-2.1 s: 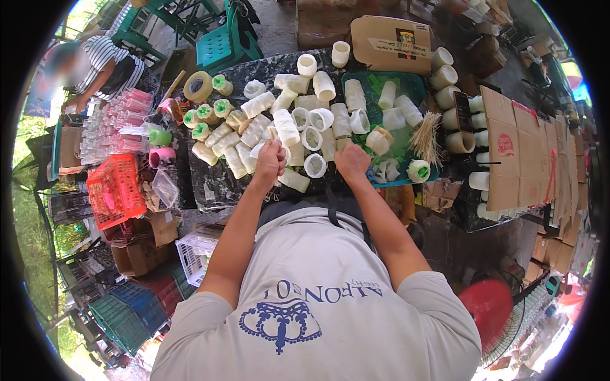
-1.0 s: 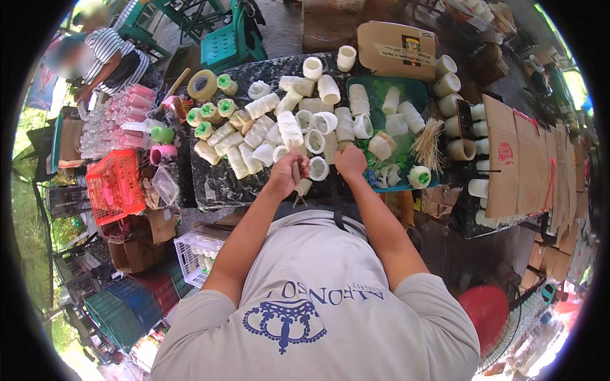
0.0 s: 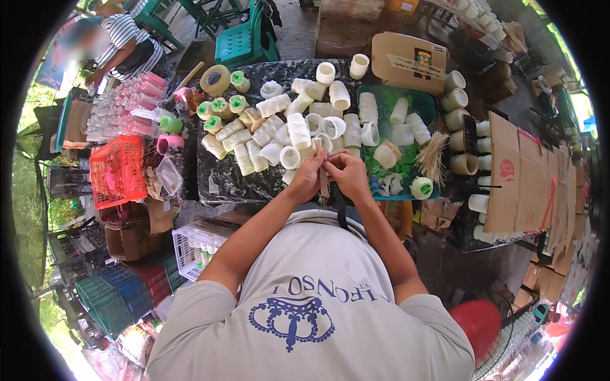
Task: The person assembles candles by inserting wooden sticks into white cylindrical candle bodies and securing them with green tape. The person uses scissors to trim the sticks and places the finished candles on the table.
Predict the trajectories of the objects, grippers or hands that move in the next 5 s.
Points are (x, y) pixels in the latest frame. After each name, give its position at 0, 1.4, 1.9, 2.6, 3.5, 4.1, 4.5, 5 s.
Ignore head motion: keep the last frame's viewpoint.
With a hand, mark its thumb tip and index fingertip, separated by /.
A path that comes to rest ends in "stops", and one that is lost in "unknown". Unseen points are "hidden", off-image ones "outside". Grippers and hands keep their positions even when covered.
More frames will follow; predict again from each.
small bundle of thin wooden sticks: (323, 178) (299, 156) (302, 159) hidden (302, 185) (307, 186) (312, 180) (319, 180)
blue-handled scissors: (374, 185) (374, 185) (374, 185) (374, 185) (374, 185) (379, 181) (361, 203) (353, 192)
left hand: (321, 148)/(330, 156) (291, 134)/(299, 143) (292, 135)/(299, 144) (324, 192)/(321, 198) (314, 174)/(314, 184) (319, 170)/(320, 180) (324, 168)/(324, 179) (331, 173)/(329, 183)
right hand: (325, 164)/(327, 164) (318, 173)/(312, 174) (316, 170)/(312, 179) (322, 196)/(324, 203) (366, 186)/(375, 186) (372, 184)/(378, 184) (347, 209)/(346, 216) (338, 195)/(340, 204)

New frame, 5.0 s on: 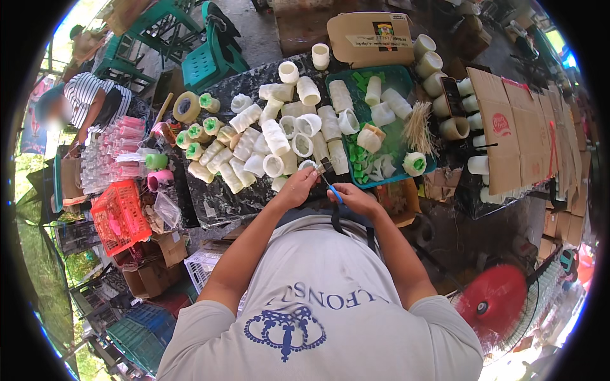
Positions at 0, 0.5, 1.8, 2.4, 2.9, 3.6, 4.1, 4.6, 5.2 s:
left hand: (316, 172)/(316, 182) (317, 171)/(318, 182) (316, 177)/(315, 188) (314, 176)/(313, 186) (316, 178)/(314, 187) (316, 179)/(314, 190) (316, 181)/(313, 191) stops

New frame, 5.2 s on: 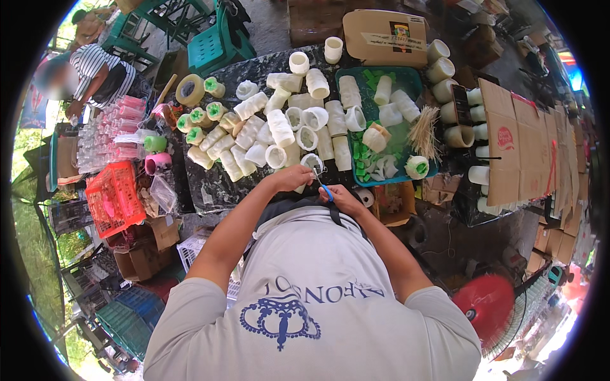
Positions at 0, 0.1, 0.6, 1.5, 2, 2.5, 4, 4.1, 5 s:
small bundle of thin wooden sticks: (302, 174) (301, 174) (297, 177) (285, 177) (294, 177) (290, 191) (285, 187) (285, 188) (288, 191)
left hand: (314, 177)/(309, 185) (313, 175)/(308, 184) (312, 177)/(306, 184) (305, 182)/(302, 182) (308, 171)/(306, 175) (305, 173)/(305, 183) (304, 179)/(299, 186) stops

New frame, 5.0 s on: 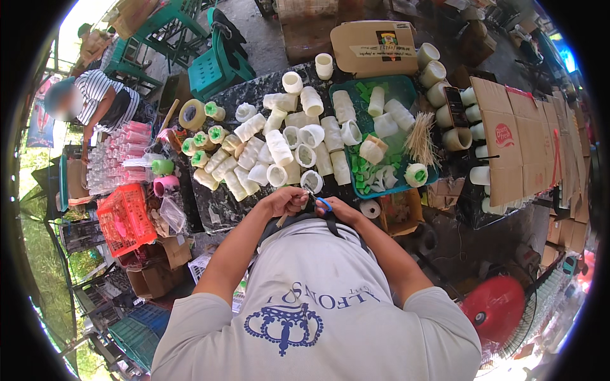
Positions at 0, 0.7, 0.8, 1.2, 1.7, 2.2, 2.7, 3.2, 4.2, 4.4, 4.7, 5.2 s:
small bundle of thin wooden sticks: (290, 208) (290, 201) (295, 191) stops
left hand: (305, 192)/(297, 199) (307, 185)/(304, 194) (309, 183)/(308, 193) (305, 188)/(302, 194) (304, 185)/(302, 193) (306, 185)/(307, 196) (305, 186)/(304, 197) (304, 191)/(301, 198) (301, 194)/(297, 198) stops

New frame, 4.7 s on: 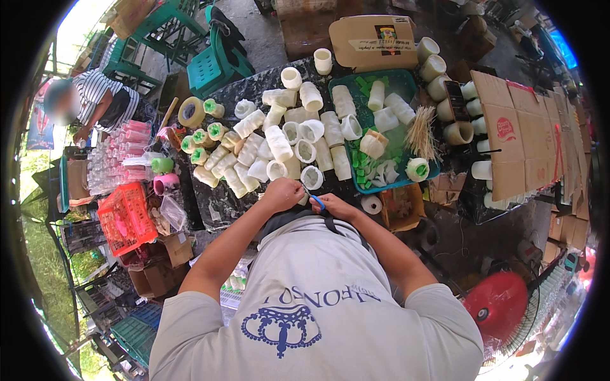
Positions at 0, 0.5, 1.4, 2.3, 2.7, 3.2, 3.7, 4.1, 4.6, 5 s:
blue-handled scissors: (315, 199) (315, 196) (314, 193) (312, 192) (313, 192) (343, 180) (328, 197) (321, 195) (316, 186) (345, 173)
left hand: (302, 190)/(296, 193) (302, 188)/(296, 191) (299, 185)/(293, 188) (297, 184)/(292, 188) (296, 183)/(291, 187) (295, 184)/(293, 180) (296, 187)/(308, 177) (294, 183)/(307, 175) (302, 183)/(315, 180) (297, 183)/(299, 183)
right hand: (310, 199)/(316, 211) (310, 197)/(315, 208) (310, 192)/(316, 206) (308, 192)/(314, 207) (309, 195)/(314, 207) (340, 185)/(345, 188) (323, 201)/(330, 210) (318, 200)/(324, 209) (313, 191)/(317, 203) (342, 176)/(346, 183)

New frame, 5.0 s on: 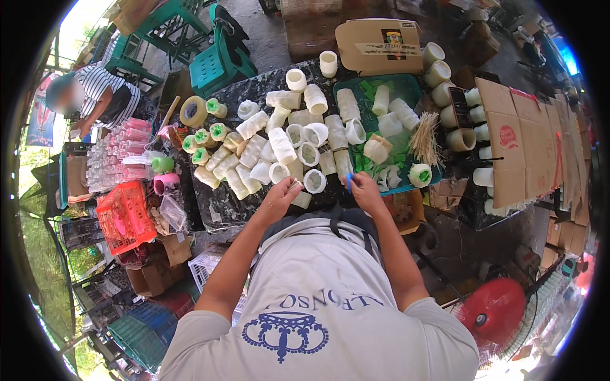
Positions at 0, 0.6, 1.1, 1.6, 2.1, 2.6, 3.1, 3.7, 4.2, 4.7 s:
small bundle of thin wooden sticks: (290, 188) (286, 191) (325, 180) (320, 188) (419, 150) hidden hidden hidden hidden hidden
blue-handled scissors: (349, 177) (372, 177) stops
loose wooden stick pieces: hidden hidden hidden hidden hidden hidden hidden (345, 171) (379, 140) (429, 131)
left hand: (300, 186)/(303, 187) (289, 164)/(295, 175) (322, 153)/(328, 164) (311, 169)/(311, 171) (311, 170)/(306, 172) (333, 174)/(321, 170) (321, 170)/(309, 171) (342, 176)/(337, 176) (341, 179)/(337, 179) (252, 207)/(254, 209)
right hand: (346, 181)/(349, 187) (369, 177)/(374, 176) (322, 183)/(319, 180) (325, 197)/(330, 199) (413, 156)/(409, 162) (403, 160)/(407, 156) (363, 189)/(365, 186) (350, 168)/(353, 169) (380, 150)/(378, 152) (431, 129)/(435, 133)

